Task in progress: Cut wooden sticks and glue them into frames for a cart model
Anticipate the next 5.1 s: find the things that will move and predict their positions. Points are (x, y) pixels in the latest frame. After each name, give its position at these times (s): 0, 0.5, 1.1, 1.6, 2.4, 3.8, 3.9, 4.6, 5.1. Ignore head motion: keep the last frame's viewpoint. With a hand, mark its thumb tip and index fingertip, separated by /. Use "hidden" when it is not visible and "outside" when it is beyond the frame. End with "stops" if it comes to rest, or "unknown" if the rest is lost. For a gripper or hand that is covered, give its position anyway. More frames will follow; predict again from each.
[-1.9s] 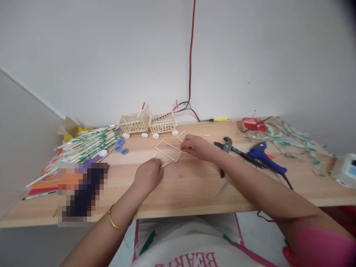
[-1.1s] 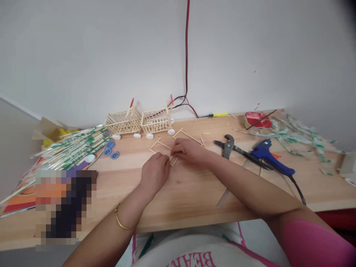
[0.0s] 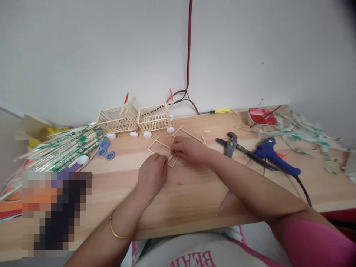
dark grey cutting pliers: (235, 147) (235, 147) (235, 147) (235, 147) (235, 147) (235, 147) (235, 147) (230, 149) (247, 160)
short wooden stick: (170, 158) (171, 158) (172, 157) (171, 157) (170, 157) (181, 174) (186, 179) (183, 169) (231, 212)
left hand: (165, 163)/(166, 165) (167, 162)/(167, 165) (167, 162)/(167, 165) (166, 161)/(167, 165) (165, 162)/(167, 164) (177, 179)/(181, 178) (187, 184)/(191, 184) (184, 173)/(184, 172) (242, 222)/(232, 216)
right hand: (175, 154)/(173, 157) (174, 155)/(173, 157) (175, 151)/(174, 153) (174, 152)/(174, 155) (176, 152)/(174, 155) (191, 177)/(186, 177) (191, 180)/(189, 180) (223, 163)/(238, 143) (277, 188)/(242, 150)

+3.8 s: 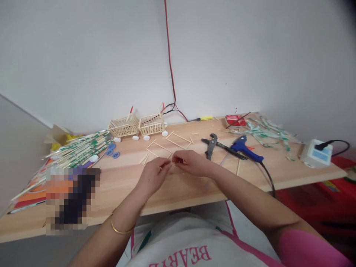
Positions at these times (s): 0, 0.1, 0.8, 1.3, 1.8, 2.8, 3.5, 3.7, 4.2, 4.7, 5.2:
dark grey cutting pliers: (215, 145) (215, 145) (212, 147) (214, 146) (202, 154) (191, 175) (189, 174) (189, 174) (188, 175) (196, 161) (192, 171)
short wooden stick: (171, 162) (175, 165) (172, 157) (198, 174) hidden hidden hidden hidden hidden (178, 168) (171, 167)
left hand: (168, 165)/(172, 166) (175, 168)/(179, 169) (173, 160)/(173, 160) (203, 176)/(200, 178) (211, 195)/(213, 198) (177, 171)/(179, 172) (176, 172)/(179, 174) (175, 171)/(179, 171) (175, 173)/(178, 170) (176, 169)/(178, 172) (176, 167)/(181, 168)
right hand: (178, 164)/(175, 164) (178, 165)/(176, 165) (206, 157)/(216, 140) (219, 153)/(208, 138) (205, 174)/(194, 152) (202, 186)/(192, 167) (200, 185)/(192, 171) (200, 184)/(192, 171) (197, 183)/(196, 176) (198, 176)/(201, 175) (201, 183)/(198, 173)

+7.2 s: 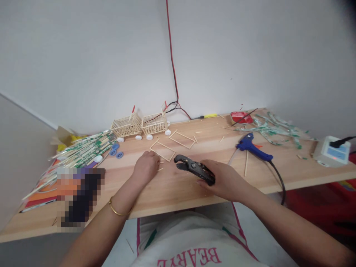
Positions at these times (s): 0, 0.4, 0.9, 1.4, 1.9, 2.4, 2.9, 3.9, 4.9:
short wooden stick: hidden (171, 162) (170, 168) (170, 169) (170, 169) (171, 168) (165, 167) (156, 165) hidden
left hand: (158, 162)/(158, 167) (171, 165)/(174, 162) (177, 169)/(179, 171) (177, 169)/(182, 166) (177, 169)/(181, 165) (176, 168)/(182, 166) (177, 168)/(182, 165) (157, 166)/(158, 167) (174, 169)/(176, 169)
right hand: (202, 181)/(202, 173) (198, 180)/(193, 161) (198, 183)/(196, 169) (198, 185)/(197, 171) (198, 182)/(201, 174) (198, 182)/(201, 172) (198, 180)/(203, 172) (203, 183)/(206, 175) (195, 183)/(191, 165)

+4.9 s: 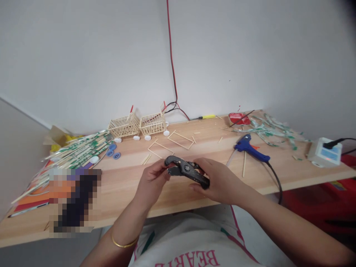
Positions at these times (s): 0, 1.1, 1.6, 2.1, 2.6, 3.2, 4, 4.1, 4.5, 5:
dark grey cutting pliers: (187, 170) (189, 172) (190, 167) (200, 163) (196, 167) (193, 165) (191, 171) stops
short wooden stick: (168, 167) hidden (176, 168) (155, 161) (154, 168) (154, 168) hidden hidden hidden hidden
short wooden stick: hidden hidden hidden hidden (147, 158) (157, 158) (170, 168) (170, 169) hidden hidden
left hand: (173, 170)/(175, 170) (174, 171)/(177, 176) (175, 170)/(179, 170) (157, 163)/(157, 166) (147, 161)/(149, 165) (159, 161)/(158, 161) (178, 169)/(181, 170) (178, 169)/(181, 170) (178, 170)/(179, 175) (177, 170)/(180, 173)
right hand: (194, 185)/(190, 166) (195, 186)/(202, 176) (195, 180)/(203, 176) (202, 179)/(207, 172) (202, 183)/(205, 175) (199, 182)/(198, 170) (198, 187)/(201, 176) (198, 186)/(202, 177) stops

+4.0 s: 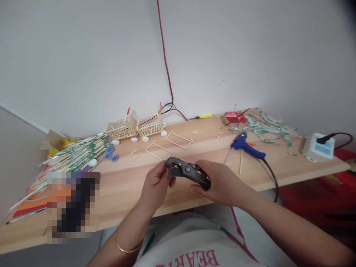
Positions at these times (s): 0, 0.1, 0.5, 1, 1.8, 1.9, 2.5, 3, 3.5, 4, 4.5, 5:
dark grey cutting pliers: (188, 171) (188, 171) (188, 172) (189, 172) (188, 170) (188, 169) (188, 169) (189, 169) (189, 168) (190, 168) (189, 168) (198, 154)
short wooden stick: (167, 168) (167, 169) hidden hidden hidden hidden hidden hidden hidden hidden hidden (176, 163)
right hand: (195, 186)/(198, 175) (195, 185)/(199, 175) (194, 187)/(201, 177) (194, 187)/(202, 176) (194, 182)/(201, 174) (194, 184)/(201, 174) (195, 184)/(201, 174) (195, 181)/(202, 173) (195, 183)/(201, 171) (195, 184)/(202, 174) (196, 181)/(202, 173) (197, 170)/(206, 168)

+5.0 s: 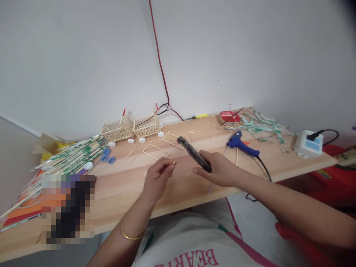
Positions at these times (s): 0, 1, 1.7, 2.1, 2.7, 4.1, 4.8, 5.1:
dark grey cutting pliers: (194, 154) (187, 170) (189, 165) (184, 160) (180, 160) (177, 168) (182, 160) (180, 165)
short wooden stick: (173, 164) (168, 168) (146, 163) (141, 168) hidden hidden hidden hidden
short wooden stick: (133, 158) (133, 158) (134, 157) (134, 157) (154, 161) (156, 167) (163, 160) (160, 165)
left hand: (174, 166)/(175, 166) (173, 170)/(177, 169) (146, 165)/(147, 168) (133, 157)/(133, 159) (155, 164)/(157, 161) (162, 169)/(166, 171) (164, 163)/(167, 167) (163, 163)/(168, 168)
right hand: (193, 169)/(202, 167) (193, 183)/(199, 174) (193, 180)/(200, 174) (188, 172)/(193, 166) (182, 174)/(185, 164) (183, 181)/(187, 170) (185, 175)/(191, 169) (186, 178)/(191, 167)

